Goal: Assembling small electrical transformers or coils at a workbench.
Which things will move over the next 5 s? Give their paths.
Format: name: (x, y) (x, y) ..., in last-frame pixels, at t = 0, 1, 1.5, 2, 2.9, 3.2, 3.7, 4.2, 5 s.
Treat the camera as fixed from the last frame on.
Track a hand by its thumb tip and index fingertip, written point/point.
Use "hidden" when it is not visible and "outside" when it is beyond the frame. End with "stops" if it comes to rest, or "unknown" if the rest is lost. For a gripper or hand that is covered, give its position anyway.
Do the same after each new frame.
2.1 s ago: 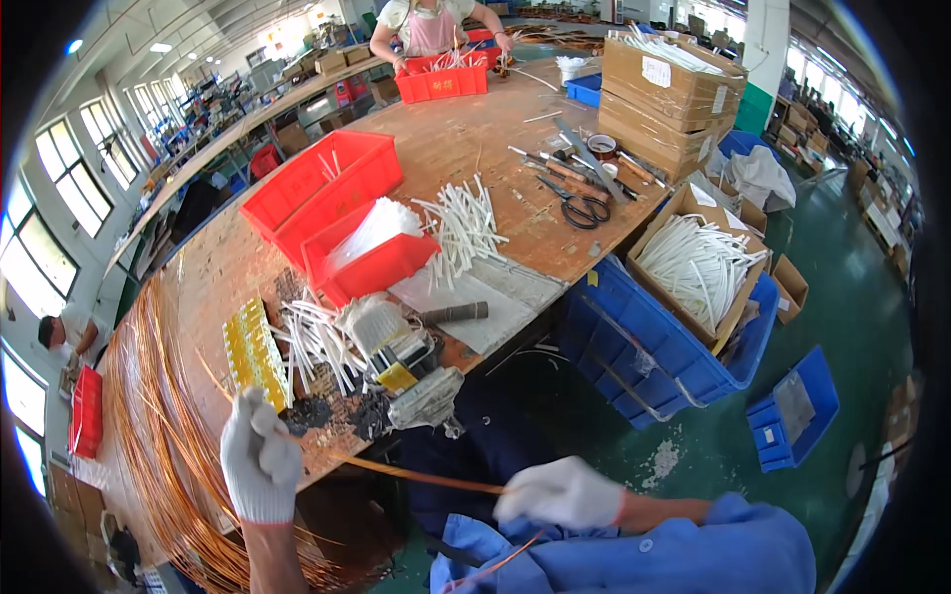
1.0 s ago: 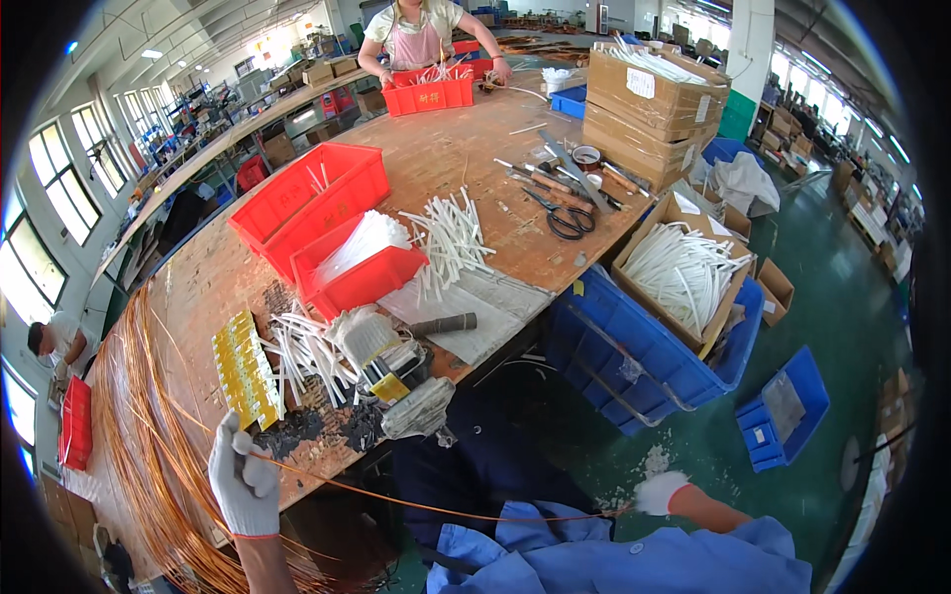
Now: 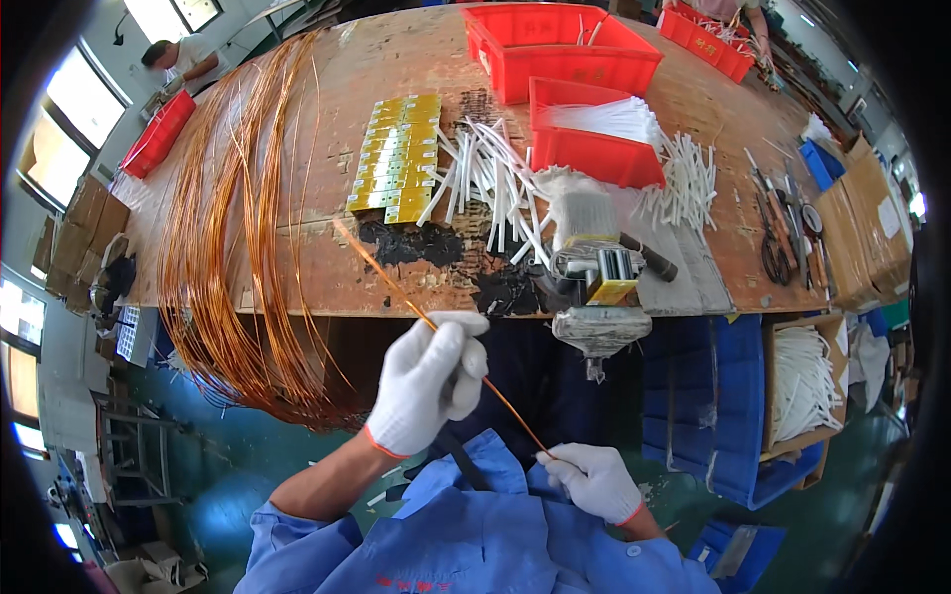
copper wire length: (498, 395) (544, 392) (612, 374) (585, 429) (576, 421) (597, 422) (576, 430) (560, 436) (547, 444)
white insulating sleeve: hidden hidden hidden (445, 370) (447, 378) (487, 399) (538, 424) (533, 436) (404, 397)
left hand: (461, 328)/(486, 332) (417, 233)/(396, 227) (532, 362)/(534, 287) (554, 432)/(546, 421) (564, 427)/(557, 403) (525, 373)/(525, 383) (538, 442)/(557, 415) (527, 453)/(551, 417) (509, 448)/(537, 424)
right hand: (549, 460)/(544, 447) (561, 422)/(555, 405) (640, 406)/(628, 388) (593, 440)/(594, 414) (589, 434)/(588, 417) (606, 434)/(598, 427) (586, 442)/(582, 430) (574, 446)/(571, 437) (542, 459)/(560, 392)

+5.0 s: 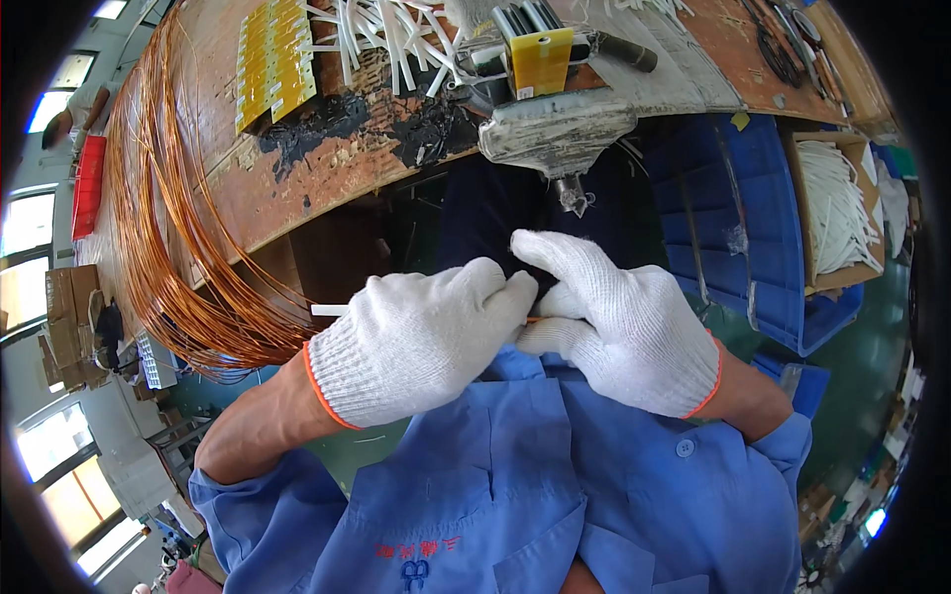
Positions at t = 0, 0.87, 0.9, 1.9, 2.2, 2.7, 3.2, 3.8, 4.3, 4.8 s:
copper wire length: (532, 319) (525, 331) (522, 328) (508, 337) (506, 340) (511, 350) (505, 353) (494, 348) (555, 321) (620, 306)
white insulating sleeve: (333, 310) (340, 307) (338, 304) (348, 307) (343, 309) (335, 312) (327, 315) (334, 319) (354, 277) (556, 290)
left hand: (489, 333)/(515, 292) (499, 348)/(505, 318) (500, 350)/(506, 320) (485, 349)/(467, 327) (472, 362)/(462, 348) (497, 373)/(495, 364) (471, 371)/(452, 349) (463, 364)/(444, 349) (474, 329)/(459, 319) (468, 303)/(461, 290)
right hand: (532, 342)/(530, 241) (544, 345)/(534, 316) (539, 344)/(529, 316) (538, 346)/(538, 336) (553, 346)/(533, 331) (550, 359)/(529, 339) (533, 361)/(527, 350) (515, 363)/(522, 351) (608, 330)/(592, 318) (649, 307)/(637, 304)

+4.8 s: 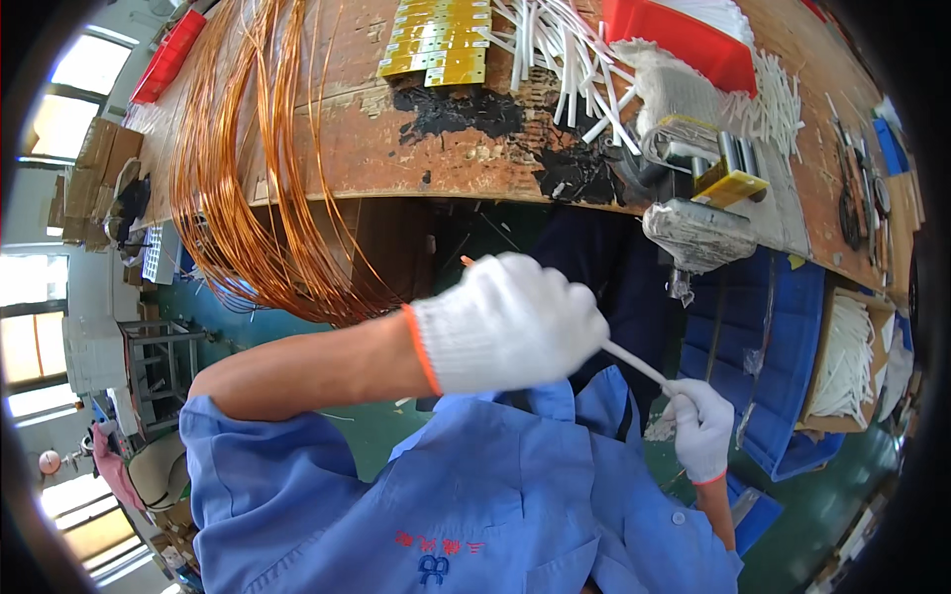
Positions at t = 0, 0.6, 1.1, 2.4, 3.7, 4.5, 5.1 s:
copper wire length: (669, 386) (547, 271) (525, 291) (506, 260) (733, 202) (751, 210) (763, 222)
white insulating sleeve: (621, 353) (625, 336) (670, 395) (547, 277) (672, 290) (648, 318) (637, 309)
left hand: (556, 338)/(555, 326) (419, 211)/(421, 200) (615, 381)/(619, 365) (631, 346)/(648, 315) (654, 232)/(670, 180) (687, 235)/(689, 175) (660, 220)/(664, 175)
right hand: (680, 394)/(671, 388) (686, 397)/(674, 391) (687, 410)/(678, 408) (697, 372)/(700, 357) (756, 201)/(750, 176) (784, 91)/(783, 70) (761, 83)/(758, 64)

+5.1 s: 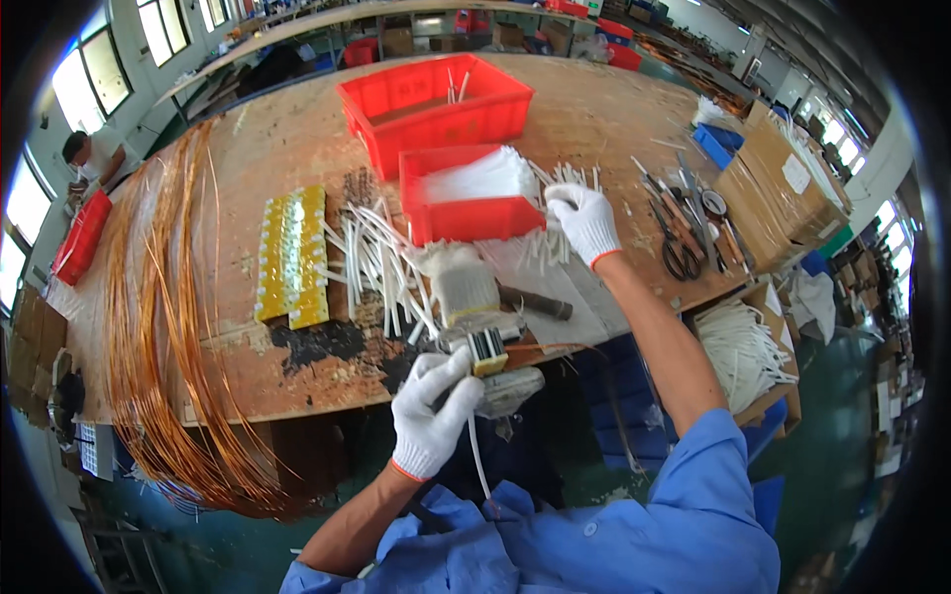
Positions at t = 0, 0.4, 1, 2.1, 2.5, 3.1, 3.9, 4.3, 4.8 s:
copper wire length: (557, 346) (562, 345) (543, 346) (533, 343) (508, 493) (522, 434) (541, 334) (479, 355) (481, 389)
white insulating sleeve: (477, 453) (479, 453) (480, 457) (489, 445) (489, 445) (488, 447) (485, 417) (483, 402) (468, 387)
white cable tie: hidden (546, 177) (558, 202) (500, 433) stops
left hand: (473, 386)/(466, 353) (474, 386)/(466, 352) (476, 382)/(465, 348) (488, 376)/(469, 344) (486, 373)/(469, 343) (497, 384)/(471, 348) (496, 396)/(464, 353) (499, 392)/(433, 342) (484, 384)/(457, 347)
right hand: (552, 206)/(548, 188) (545, 213)/(542, 192) (592, 197)/(592, 192) (517, 354)/(533, 269) (501, 361)/(478, 345) (508, 372)/(483, 357) (447, 439)/(447, 419) (487, 324)/(506, 318) (475, 454)/(474, 433)

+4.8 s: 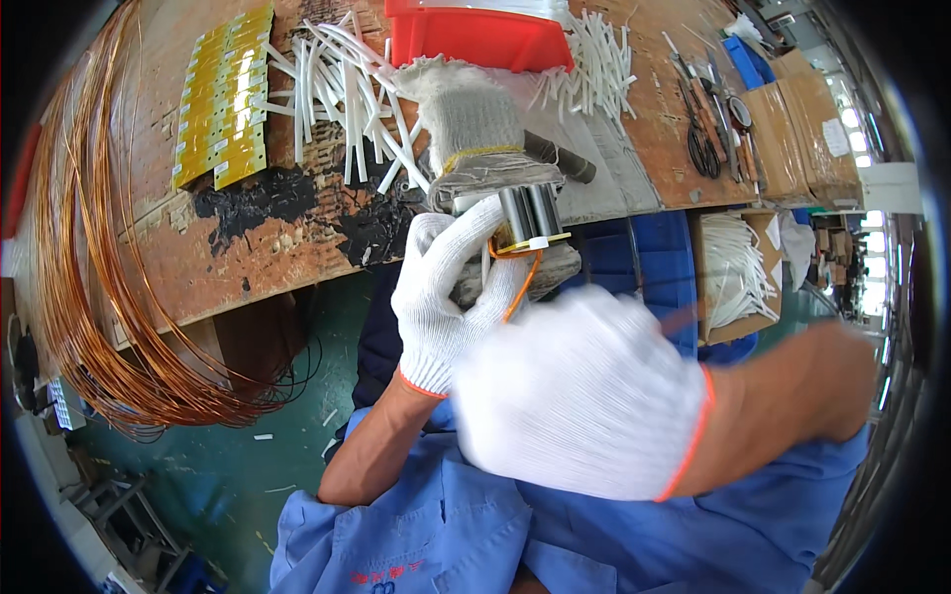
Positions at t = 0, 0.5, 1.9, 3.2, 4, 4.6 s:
copper wire length: (523, 285) (525, 254) hidden (511, 228) (519, 241) (501, 227)
white insulating sleeve: (486, 267) (502, 380) (498, 280) stops
left hand: (507, 265)/(474, 206) (503, 267)/(507, 207) (580, 273)/(522, 214) (566, 264)/(524, 213) (555, 255)/(525, 215) (563, 267)/(517, 220)
right hand: (506, 385)/(507, 354) (582, 232)/(561, 235) (476, 266)/(483, 231) (526, 203)/(513, 182) (549, 176)/(592, 210) (502, 176)/(539, 173)

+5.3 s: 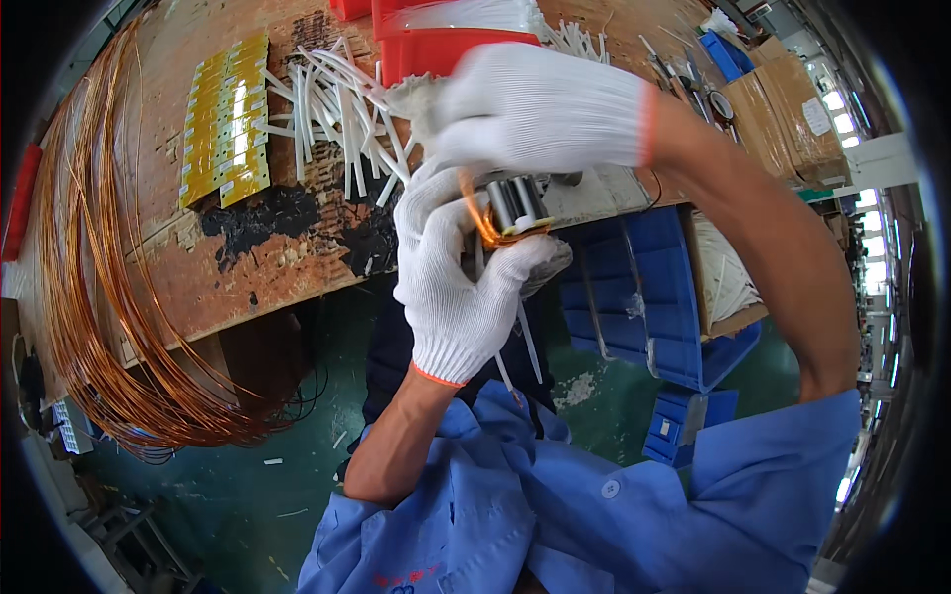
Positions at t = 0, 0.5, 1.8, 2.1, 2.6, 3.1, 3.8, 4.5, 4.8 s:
copper wire length: (483, 223) hidden (498, 228) (520, 231) (499, 229) (514, 238) (482, 230) (493, 225) (505, 234)
left hand: (541, 244)/(485, 198) (543, 250)/(483, 212) (534, 243)/(459, 198) (552, 269)/(489, 212) (528, 250)/(462, 204) (536, 250)/(467, 204) (522, 238)/(449, 198) (523, 243)/(459, 194) (542, 263)/(484, 196)
right hand: (449, 164)/(468, 149) (433, 293)/(439, 251) (441, 167)/(446, 152) (573, 373)/(573, 360) (560, 252)/(576, 252) (477, 161)/(495, 144) (463, 154)/(487, 159) (496, 150)/(528, 166) (536, 389)/(531, 357)

